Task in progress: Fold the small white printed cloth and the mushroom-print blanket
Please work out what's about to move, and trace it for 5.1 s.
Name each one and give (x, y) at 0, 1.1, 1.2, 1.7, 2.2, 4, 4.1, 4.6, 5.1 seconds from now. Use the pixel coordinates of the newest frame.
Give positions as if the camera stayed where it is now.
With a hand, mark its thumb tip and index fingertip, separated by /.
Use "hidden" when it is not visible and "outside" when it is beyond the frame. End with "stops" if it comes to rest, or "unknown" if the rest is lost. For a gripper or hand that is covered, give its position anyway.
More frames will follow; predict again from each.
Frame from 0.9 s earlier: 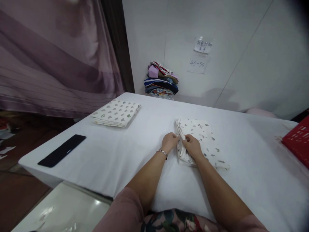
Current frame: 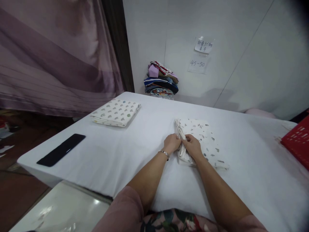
folded white cloth with small scattered prints: (199, 142) (199, 142) (199, 142) (199, 141) (198, 141) (193, 140) (193, 141) (195, 139) (199, 141)
left hand: (179, 141)/(179, 141) (181, 139)/(181, 143) (182, 139)/(182, 143) (181, 132)/(183, 134) (180, 126)/(180, 129) (177, 119)/(175, 120) (177, 119)/(176, 121) (179, 135)/(177, 133) (179, 151)/(179, 147)
right hand: (184, 140)/(183, 138) (182, 142)/(183, 137) (184, 141)/(183, 137) (186, 140)/(185, 136) (182, 137)/(180, 137) (197, 133)/(198, 127) (197, 133)/(198, 127) (197, 134)/(197, 130) (188, 163)/(183, 151)

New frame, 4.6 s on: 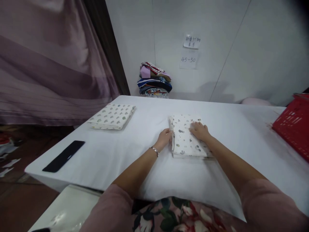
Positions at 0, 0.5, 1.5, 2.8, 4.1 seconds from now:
folded white cloth with small scattered prints: (188, 134) (191, 135) (190, 136) (199, 140) (201, 130)
left hand: (172, 132)/(171, 130) (173, 147)/(173, 143) (177, 152)/(180, 152) (182, 145)/(178, 141) (179, 130)/(177, 133)
right hand: (190, 129)/(190, 125) (181, 157)/(177, 147) (190, 154)/(185, 148) (217, 142)/(218, 137) (205, 140)/(202, 137)

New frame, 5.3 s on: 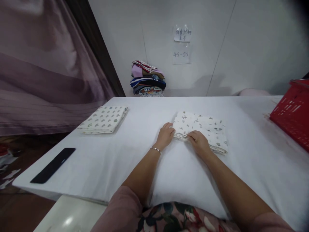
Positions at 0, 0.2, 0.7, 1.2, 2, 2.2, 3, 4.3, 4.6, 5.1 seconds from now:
folded white cloth with small scattered prints: (200, 129) (200, 129) (200, 129) (200, 129) (200, 129) (200, 129) (200, 129) (196, 128) (196, 127) (172, 132)
left hand: (172, 132)/(176, 132) (171, 132)/(175, 132) (172, 134)/(175, 131) (173, 134)/(175, 132) (173, 134)/(176, 132) (173, 133)/(176, 132) (172, 134)/(175, 133) (173, 131)/(173, 129) (171, 132)/(171, 125) (150, 144)/(149, 136)
right hand: (189, 136)/(186, 137) (188, 137)/(185, 138) (188, 137)/(185, 137) (188, 137)/(187, 139) (188, 138)/(186, 138) (189, 136)/(187, 137) (188, 139)/(186, 139) (224, 137)/(228, 135) (216, 138)/(221, 133) (192, 133)/(193, 128)

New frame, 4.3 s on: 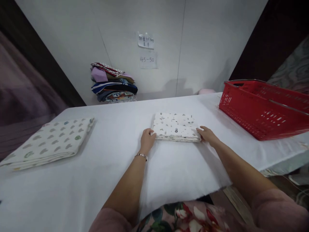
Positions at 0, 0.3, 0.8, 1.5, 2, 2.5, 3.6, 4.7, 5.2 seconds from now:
folded white cloth with small scattered prints: (175, 126) (174, 126) (153, 135) (154, 135) (154, 136) (157, 136) (154, 135) (156, 135) (158, 135)
left hand: (154, 134)/(154, 131) (153, 135)/(152, 128) (133, 154)/(129, 146) (134, 154)/(131, 145) (133, 154)/(131, 145) (135, 156)/(133, 147) (138, 142)/(131, 135) (146, 139)/(140, 133) (139, 132)/(133, 135)
right hand: (197, 128)/(199, 127) (191, 131)/(194, 126) (172, 131)/(172, 127) (177, 133)/(181, 134) (175, 135)/(179, 136) (178, 135)/(180, 133) (164, 130)/(164, 125) (160, 125)/(160, 119) (171, 128)/(174, 120)

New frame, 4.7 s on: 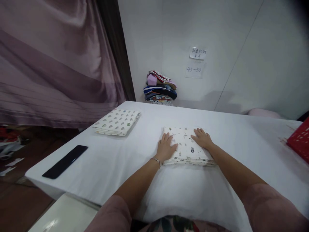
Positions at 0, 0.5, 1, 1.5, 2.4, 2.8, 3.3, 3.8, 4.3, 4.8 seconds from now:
folded white cloth with small scattered prints: (186, 144) (188, 145) (191, 133) (190, 135) (190, 138) stops
left hand: (177, 144)/(172, 136) (172, 136)/(165, 136) (174, 122)/(168, 125) (174, 138)/(170, 137) (170, 142)/(167, 140) (169, 142)/(168, 141) (170, 142)/(169, 142) (172, 145)/(170, 142) stops
right hand: (193, 135)/(194, 130) (204, 142)/(210, 136) (207, 132)/(215, 130) (210, 144)/(216, 139) (172, 144)/(171, 145) (173, 143)/(172, 145) (171, 146)/(170, 145) (173, 145)/(170, 145) (173, 145)/(171, 145) (173, 146)/(171, 147)

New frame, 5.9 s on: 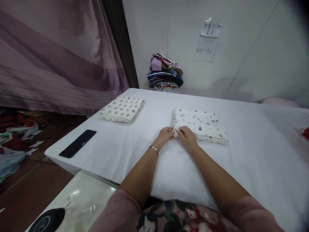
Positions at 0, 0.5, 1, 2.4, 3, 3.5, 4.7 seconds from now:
right hand: (179, 131)/(178, 132) (178, 133)/(176, 133) (176, 133)/(177, 132) (177, 136)/(175, 134) (232, 141)/(228, 140) (178, 122)/(178, 116) (218, 125)/(220, 122)

